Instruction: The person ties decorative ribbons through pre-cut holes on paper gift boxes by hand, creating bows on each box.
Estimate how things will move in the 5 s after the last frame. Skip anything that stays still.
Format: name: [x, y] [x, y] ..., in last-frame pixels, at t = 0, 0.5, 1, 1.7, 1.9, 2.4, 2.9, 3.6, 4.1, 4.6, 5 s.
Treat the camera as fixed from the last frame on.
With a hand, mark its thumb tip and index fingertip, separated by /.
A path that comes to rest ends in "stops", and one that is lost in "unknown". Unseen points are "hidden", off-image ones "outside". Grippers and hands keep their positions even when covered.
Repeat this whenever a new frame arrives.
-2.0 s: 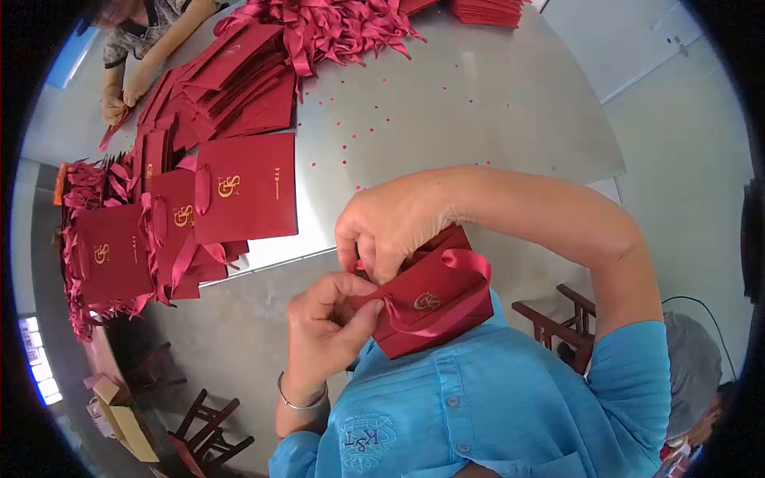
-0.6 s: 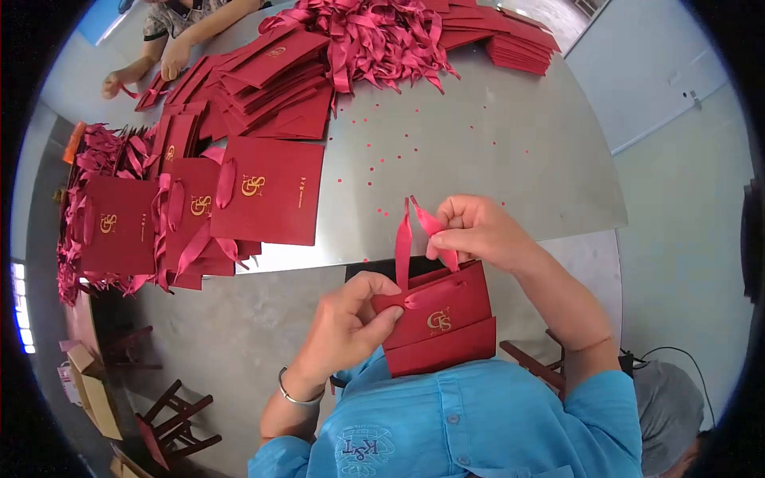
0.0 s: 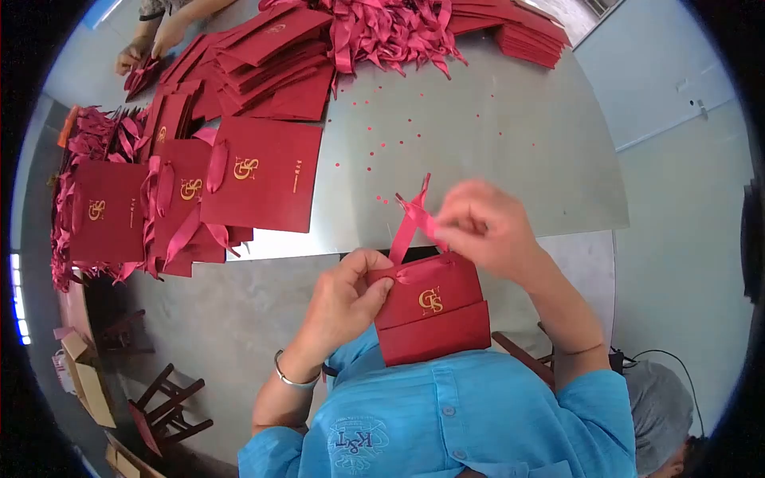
red paper gift bag with gold logo: [429, 310] [429, 315] [432, 314] [441, 310] [440, 308] [435, 304] [440, 301] [441, 305] [441, 298] [438, 296] [435, 292]
pink satin ribbon: [421, 237] [411, 224] [408, 232] [429, 242] [429, 238] [426, 221] [427, 228] [425, 228] [421, 222] [415, 217] [417, 216]
left hand: [387, 282]/[390, 269] [390, 277]/[393, 260] [391, 277]/[391, 260] [403, 288]/[404, 270] [401, 288]/[403, 269] [397, 280]/[398, 262] [399, 281]/[398, 264] [401, 204]/[405, 195] [387, 186]/[380, 185] [382, 175]/[375, 164] [368, 281]/[359, 281]
right hand: [443, 231]/[444, 215] [415, 280]/[418, 271] [420, 276]/[426, 274] [457, 248]/[469, 252] [447, 252]/[462, 255] [439, 229]/[452, 234] [474, 290]/[470, 272] [474, 294]/[463, 271] [476, 285]/[465, 265] [473, 282]/[461, 264] [468, 278]/[458, 260]

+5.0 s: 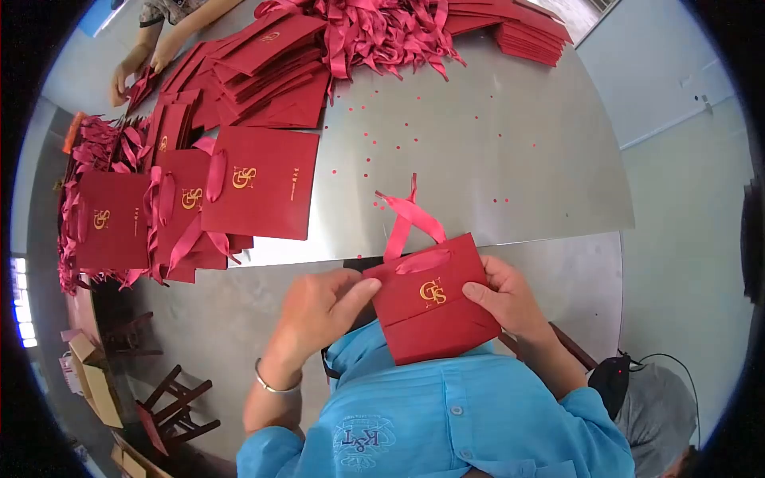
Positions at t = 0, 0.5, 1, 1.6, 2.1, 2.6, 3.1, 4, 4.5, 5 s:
red paper gift bag with gold logo: [433, 299] [429, 305] [423, 303] [427, 307] [427, 311] [426, 317] [428, 313] [432, 320] [428, 317] [427, 314]
pink satin ribbon: [414, 222] [417, 225] [424, 217] [436, 222] [438, 226] [427, 218] [410, 232] [434, 288] [428, 285] [425, 280]
left hand: [365, 288]/[357, 288] [403, 290]/[407, 270] [403, 285]/[410, 262] [405, 290]/[413, 271] [403, 290]/[410, 271] [407, 289]/[413, 271] [410, 292]/[416, 270] [408, 308]/[419, 284] [404, 311]/[414, 282] [401, 305]/[407, 277]
right hand: [466, 285]/[456, 266] [465, 286]/[466, 264] [430, 223]/[439, 226] [427, 188]/[434, 188] [434, 191]/[443, 184] [416, 275]/[414, 267] [423, 269]/[426, 267] [465, 262]/[456, 264] [455, 245]/[463, 255] [465, 235]/[464, 245]

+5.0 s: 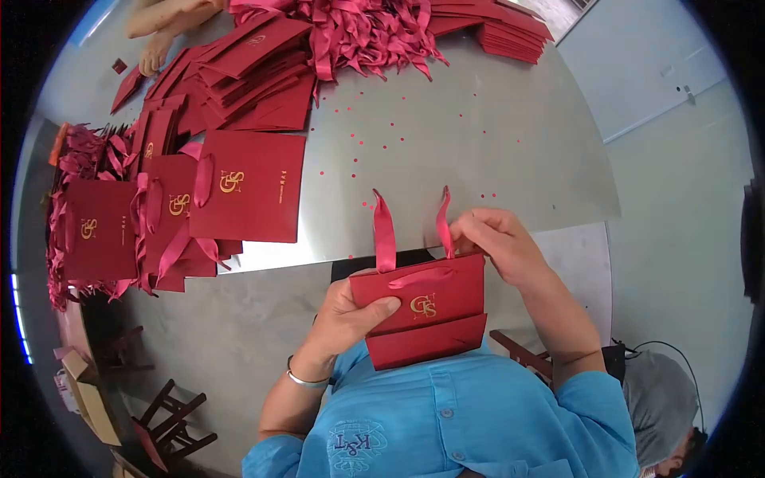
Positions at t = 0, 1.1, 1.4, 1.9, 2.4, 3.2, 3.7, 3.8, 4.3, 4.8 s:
red paper gift bag with gold logo: [422, 311] [420, 303] [434, 270] [435, 169] [424, 171] [425, 165] [418, 155] [419, 158] [428, 199] [429, 279]
pink satin ribbon: [418, 276] [416, 268] [432, 238] [352, 209] [348, 121] [364, 90] [352, 88] [351, 89] [416, 115] [443, 193]
pink satin ribbon: hidden hidden hidden hidden hidden hidden [342, 6] outside [489, 132] [486, 244]
left hand: [395, 302]/[400, 275] [390, 293]/[392, 268] [376, 275]/[368, 245] [387, 260]/[389, 241] [379, 171]/[370, 153] [391, 126]/[388, 128] [394, 123]/[383, 111] [396, 123]/[384, 109] [419, 139]/[421, 138] [430, 240]/[446, 227]
right hand: [455, 230]/[455, 240] [448, 271]/[446, 267] [470, 257]/[472, 252] [405, 229]/[409, 198] [446, 202]/[468, 162] [362, 58]/[361, 44] [355, 7]/[353, 7] outside [497, 133]/[484, 124] [476, 236]/[477, 222]

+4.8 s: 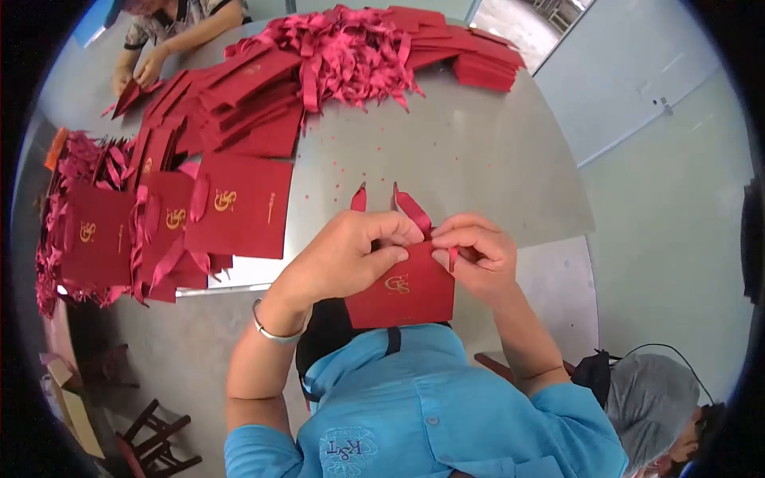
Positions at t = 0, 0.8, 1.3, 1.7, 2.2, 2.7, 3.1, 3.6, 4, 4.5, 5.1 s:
red paper gift bag with gold logo: [402, 288] [384, 330] [390, 327] [392, 326] [394, 326] [390, 323] [388, 323] [382, 325] stops
pink satin ribbon: [412, 212] [379, 243] [378, 240] [379, 240] [377, 240] [376, 241] [371, 241] [367, 241] [367, 241] [366, 240] [360, 240]
pink satin ribbon: [453, 256] [427, 274] [425, 268] [422, 268] [418, 269] [420, 271] [440, 288] [422, 309] [418, 301] [395, 310] [402, 296]
left hand: [401, 253]/[416, 241] [370, 307]/[392, 282] [376, 303]/[392, 276] [378, 303]/[388, 273] [377, 301]/[383, 275] [382, 298]/[388, 279] [386, 297]/[389, 288] [383, 288]/[386, 289] [375, 287]/[387, 284] [379, 284]/[392, 283] [379, 281]/[393, 277]
right hand: [444, 249]/[444, 236] [409, 284]/[413, 274] [406, 277]/[407, 269] [408, 274]/[404, 268] [402, 278]/[400, 269] [424, 275]/[413, 264] [421, 289]/[419, 276] [411, 296]/[408, 298] [414, 291]/[413, 294] [404, 297]/[410, 301] [395, 289]/[404, 289]

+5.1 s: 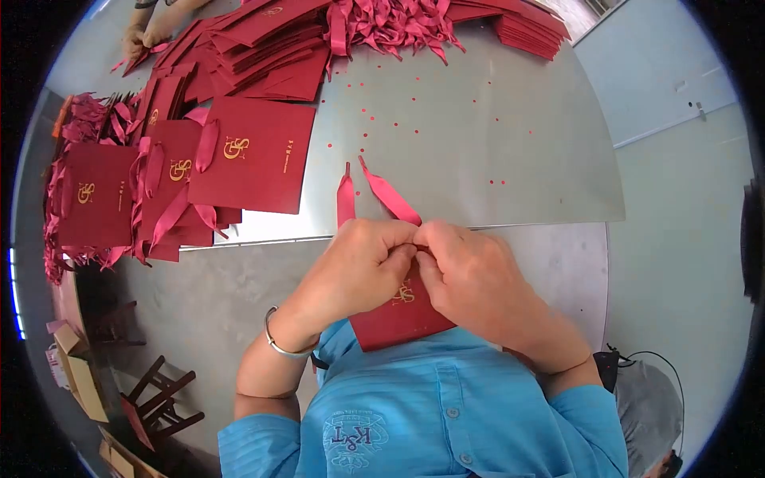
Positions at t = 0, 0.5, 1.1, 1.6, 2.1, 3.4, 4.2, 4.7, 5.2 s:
red paper gift bag with gold logo: [406, 300] [421, 295] [430, 297] [441, 296] [430, 298] [420, 294] [418, 295] [417, 295] [412, 297]
pink satin ribbon: [390, 197] [392, 196] [364, 209] [379, 208] [369, 203] [358, 204] [356, 203] stops
pink satin ribbon: [434, 266] [442, 254] [450, 268] [456, 272] [456, 245] [443, 257] [444, 257] [447, 256] [479, 256]
left hand: [409, 247]/[424, 243] [415, 257]/[412, 236] [423, 269]/[425, 255] [422, 270]/[424, 265] [418, 260]/[418, 245] [416, 253]/[420, 236] stops
right hand: [427, 258]/[438, 259] [441, 223]/[431, 219] [433, 249]/[412, 243] [438, 259]/[416, 243] [424, 208]/[421, 193] [393, 145]/[397, 140] [448, 207]/[447, 192] [457, 262]/[475, 254] [520, 280]/[516, 269]

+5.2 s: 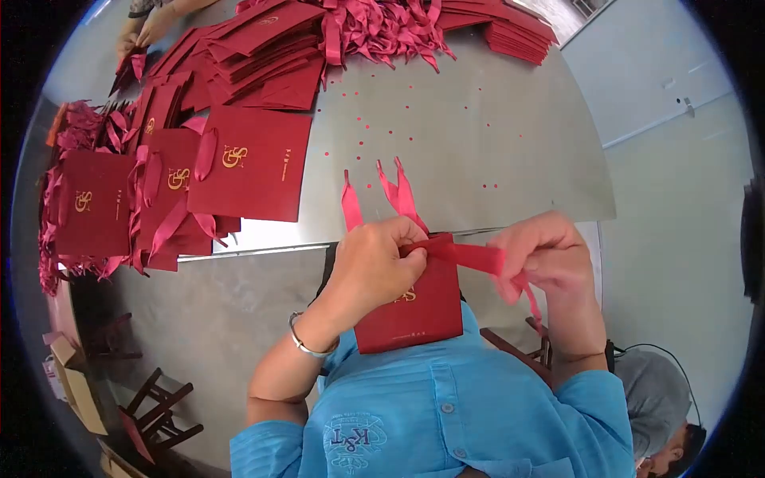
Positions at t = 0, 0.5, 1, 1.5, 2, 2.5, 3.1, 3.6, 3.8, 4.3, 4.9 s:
red paper gift bag with gold logo: [411, 300] [408, 298] [407, 298] [412, 299] [409, 301] [399, 294] [390, 298] [384, 300] [384, 299] [383, 299] [372, 305]
pink satin ribbon: [476, 257] [486, 242] [469, 254] [476, 243] [441, 245] [440, 259] [440, 260] [436, 262] [437, 261] [436, 265] [396, 234]
left hand: [414, 251]/[415, 244] [413, 252]/[416, 242] [412, 253]/[414, 244] [415, 253]/[415, 243] [395, 246]/[404, 224] [344, 252]/[371, 244] [352, 277]/[367, 246] [362, 291]/[368, 253] [365, 291]/[371, 254] [368, 281]/[367, 272] [356, 276]/[367, 270]
right hand: [517, 277]/[513, 266] [533, 240]/[526, 208] [524, 268]/[502, 256] [530, 206]/[512, 183] [440, 237]/[433, 231] [429, 255]/[422, 250] [425, 256]/[419, 253] [425, 258]/[417, 255] [425, 257]/[417, 254] [423, 259]/[415, 256] [387, 278]/[373, 278]

